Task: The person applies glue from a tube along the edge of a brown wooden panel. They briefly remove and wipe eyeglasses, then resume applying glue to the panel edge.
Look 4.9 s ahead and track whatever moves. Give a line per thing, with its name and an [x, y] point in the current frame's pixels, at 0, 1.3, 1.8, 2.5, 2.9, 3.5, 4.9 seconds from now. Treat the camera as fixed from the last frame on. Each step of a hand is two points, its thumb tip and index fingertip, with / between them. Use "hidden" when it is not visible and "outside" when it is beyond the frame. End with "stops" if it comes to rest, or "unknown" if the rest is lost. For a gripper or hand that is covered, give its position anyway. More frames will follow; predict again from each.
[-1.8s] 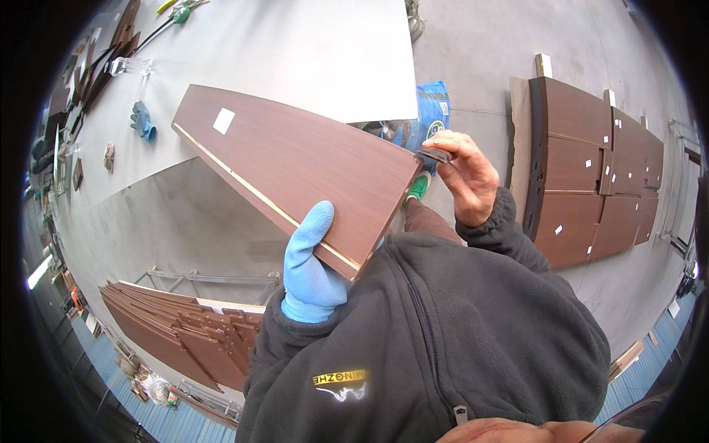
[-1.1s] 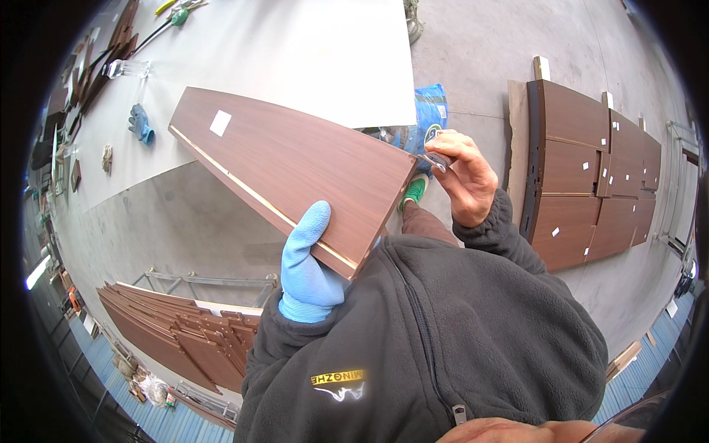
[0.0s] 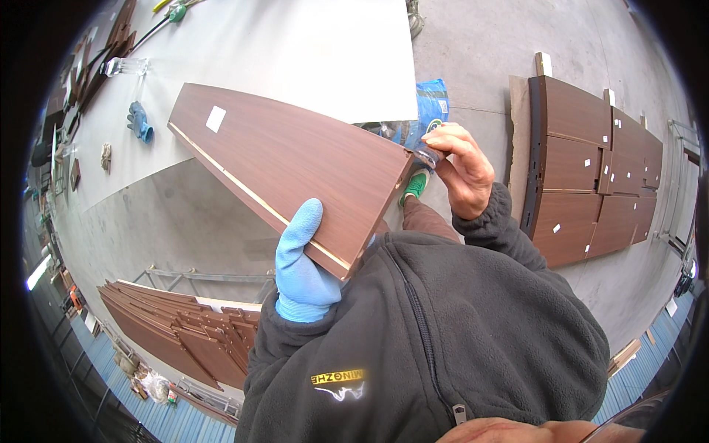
long brown wooden panel: [289, 165] [290, 166] [291, 163] [291, 157] [288, 154] [286, 155] [292, 148]
brown glue tube with white nozzle: [433, 155] [433, 129] [436, 127] [434, 142] [428, 137] [429, 142] [465, 121]
left hand: [312, 202]/[329, 191] [313, 202]/[331, 191] [315, 197]/[327, 188] [315, 191]/[328, 184] [313, 186]/[325, 180] [309, 188]/[322, 182] [325, 179]/[336, 171]
right hand: [431, 160]/[429, 141] [434, 148]/[426, 124] [437, 142]/[428, 125] [429, 151]/[430, 130] [421, 152]/[424, 128] [428, 149]/[422, 134] [473, 135]/[478, 103]

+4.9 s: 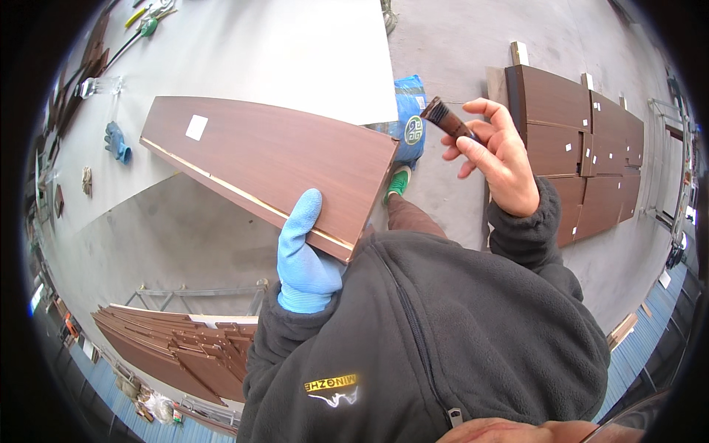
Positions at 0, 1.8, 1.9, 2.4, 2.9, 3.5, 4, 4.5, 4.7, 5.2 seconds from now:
long brown wooden panel: [275, 163] [277, 168] [277, 168] [279, 166] [277, 167] [285, 127] [283, 132] [275, 156] [280, 147] [289, 117]
brown glue tube with white nozzle: [451, 123] [431, 150] [431, 149] [435, 150] [434, 138] [456, 107] [454, 113] [456, 123] [455, 122] [443, 88]
left hand: [312, 194]/[321, 183] [317, 203]/[322, 188] [318, 201]/[323, 188] [322, 199]/[327, 188] [319, 200]/[328, 188] [352, 148]/[356, 140] [350, 151]/[358, 143] [353, 176]/[359, 173] [356, 169]/[360, 162] [361, 132]/[370, 140]
right hand: [460, 137]/[463, 103] [421, 128]/[421, 144] [420, 128]/[420, 144] [423, 128]/[422, 144] [430, 118]/[426, 131] [467, 111]/[466, 103] [464, 117]/[461, 108] [466, 126]/[463, 119] [462, 126]/[462, 119] [453, 88]/[450, 83]

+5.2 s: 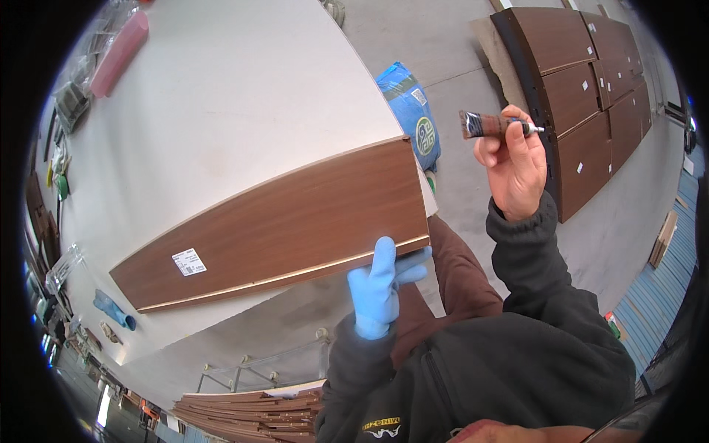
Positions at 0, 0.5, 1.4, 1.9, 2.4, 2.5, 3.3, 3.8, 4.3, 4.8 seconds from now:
brown glue tube with white nozzle: [495, 126] [475, 134] [454, 128] [446, 130] [444, 126] [444, 126] [501, 114] [455, 118] [442, 133] [442, 138]
left hand: [387, 242]/[400, 234] [296, 208]/[257, 187] stops
right hand: [517, 128]/[501, 112] [475, 135]/[479, 113] [445, 134]/[452, 111] [437, 133]/[447, 112] [435, 128]/[443, 109] [436, 128]/[443, 109] [489, 113]/[498, 94] [468, 107]/[455, 98] [458, 124]/[444, 114] [454, 129]/[443, 119]

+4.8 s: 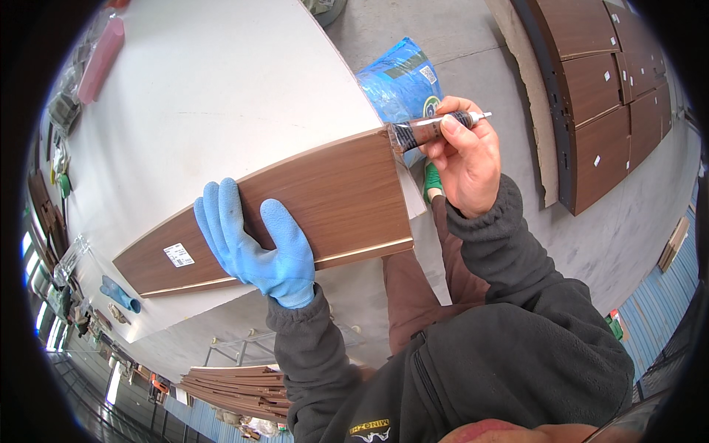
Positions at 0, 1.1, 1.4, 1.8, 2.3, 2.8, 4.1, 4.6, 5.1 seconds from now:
brown glue tube with white nozzle: [434, 128] [438, 119] [435, 120] [430, 116] [443, 105] [441, 125] [433, 147] [427, 150] [442, 155]
right hand: [448, 118]/[437, 106] [459, 112]/[441, 100] [449, 111]/[439, 100] [442, 109]/[434, 98] [452, 100]/[445, 82] [454, 126]/[448, 101] [434, 149]/[430, 137] [430, 152]/[425, 144] [422, 174]/[449, 142]

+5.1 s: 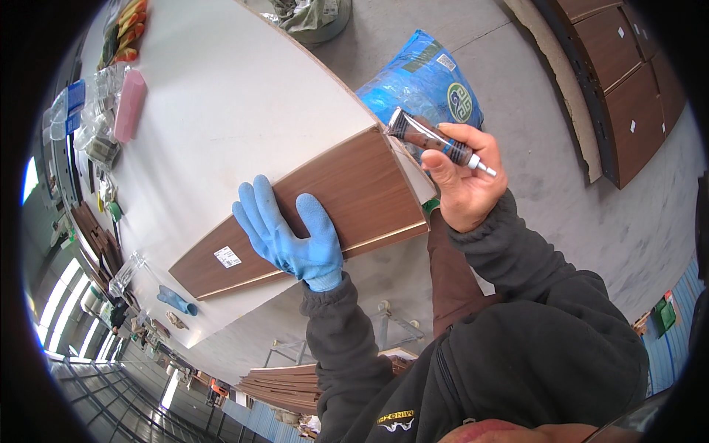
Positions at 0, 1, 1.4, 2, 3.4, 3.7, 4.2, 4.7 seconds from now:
brown glue tube with white nozzle: [435, 140] [448, 171] [439, 153] [418, 145] stops
left hand: [305, 199]/[260, 182] [331, 194]/[266, 176] [317, 202]/[266, 167] [320, 136]/[309, 100] [324, 142]/[301, 97] stops
right hand: [419, 160]/[441, 126] [434, 194]/[453, 162] [415, 166]/[446, 146] [406, 153]/[434, 139] [398, 147]/[427, 133] stops

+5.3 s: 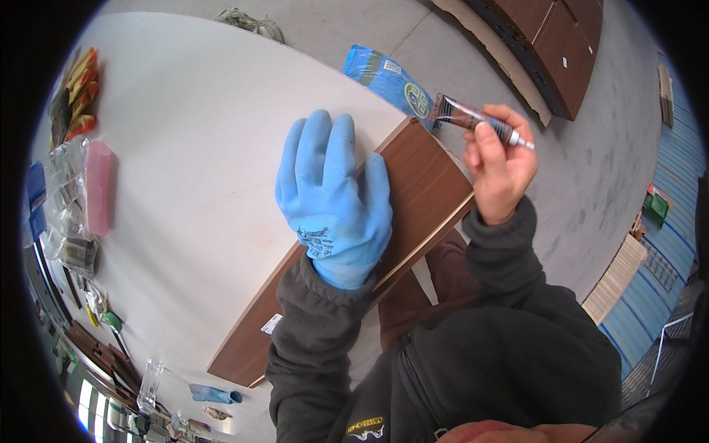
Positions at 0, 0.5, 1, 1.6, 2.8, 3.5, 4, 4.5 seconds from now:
brown glue tube with white nozzle: [479, 121] [456, 90] [445, 94] [451, 77] [450, 113] [450, 117] [449, 112] [448, 107]
right hand: [480, 126]/[483, 108] [464, 94]/[449, 78] [451, 98]/[434, 85] [453, 81]/[437, 68] [454, 99]/[447, 107] [461, 109]/[448, 107] [460, 108]/[448, 99] [454, 100]/[447, 93]

